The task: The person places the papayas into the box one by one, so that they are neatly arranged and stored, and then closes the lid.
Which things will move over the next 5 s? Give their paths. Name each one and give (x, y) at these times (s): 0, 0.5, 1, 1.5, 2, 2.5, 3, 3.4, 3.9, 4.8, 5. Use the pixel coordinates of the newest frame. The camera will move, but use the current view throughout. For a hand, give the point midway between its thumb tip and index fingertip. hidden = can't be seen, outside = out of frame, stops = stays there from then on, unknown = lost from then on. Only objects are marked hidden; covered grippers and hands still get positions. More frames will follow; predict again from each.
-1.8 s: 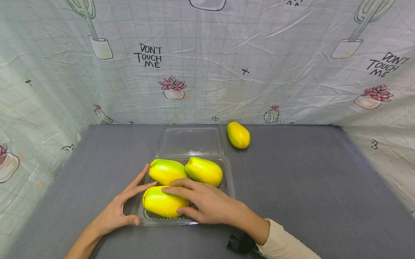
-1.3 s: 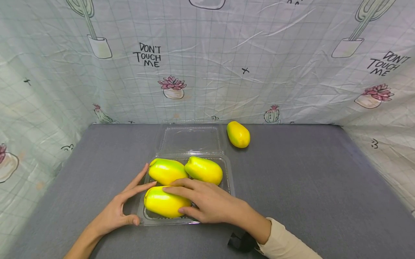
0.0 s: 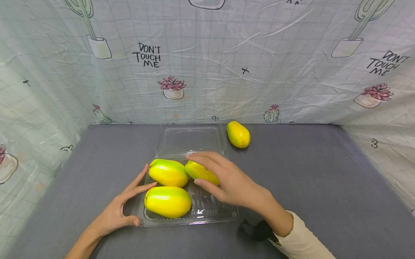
yellow-green papaya: (239, 135) (239, 135) (239, 135) (239, 135) (239, 135) (239, 135) (237, 134) (238, 135) (239, 135) (235, 142) (231, 148)
right hand: (190, 171) (217, 143) (235, 129) (244, 123) (241, 123) (240, 124) (237, 127) (238, 130) (239, 130) (237, 141) (233, 148)

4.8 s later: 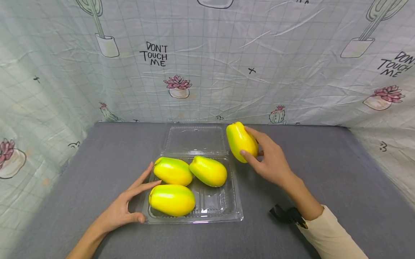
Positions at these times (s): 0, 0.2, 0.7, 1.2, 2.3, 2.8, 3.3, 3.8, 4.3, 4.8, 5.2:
yellow-green papaya: (242, 142) (238, 148) (227, 161) (214, 179) (209, 196) (210, 196) (210, 197) stops
right hand: (242, 142) (239, 148) (228, 163) (216, 180) (209, 200) (208, 200) (208, 197) (209, 200) (209, 201) (215, 189) (230, 150)

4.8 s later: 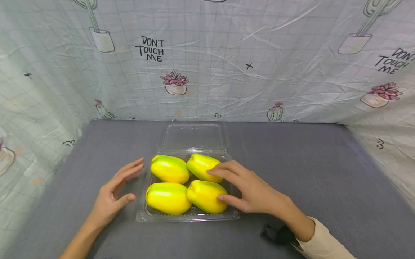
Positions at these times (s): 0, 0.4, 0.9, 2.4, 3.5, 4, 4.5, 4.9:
left hand: (137, 182) (137, 149) (150, 136) (151, 130) (148, 132) (148, 141) (145, 156) (144, 167)
right hand: (212, 186) (228, 147) (228, 141) (236, 132) (238, 141) (240, 146) (244, 154) (246, 160)

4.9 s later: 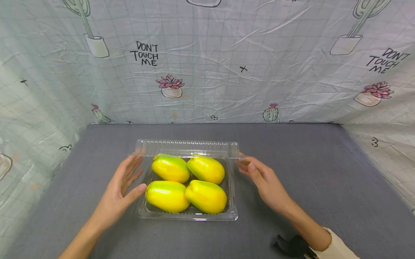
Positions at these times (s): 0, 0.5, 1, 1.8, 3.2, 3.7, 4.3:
left hand: (140, 170) (138, 179) (135, 185) (138, 192) (140, 191) stops
right hand: (241, 161) (239, 169) (238, 175) (234, 180) (231, 186) stops

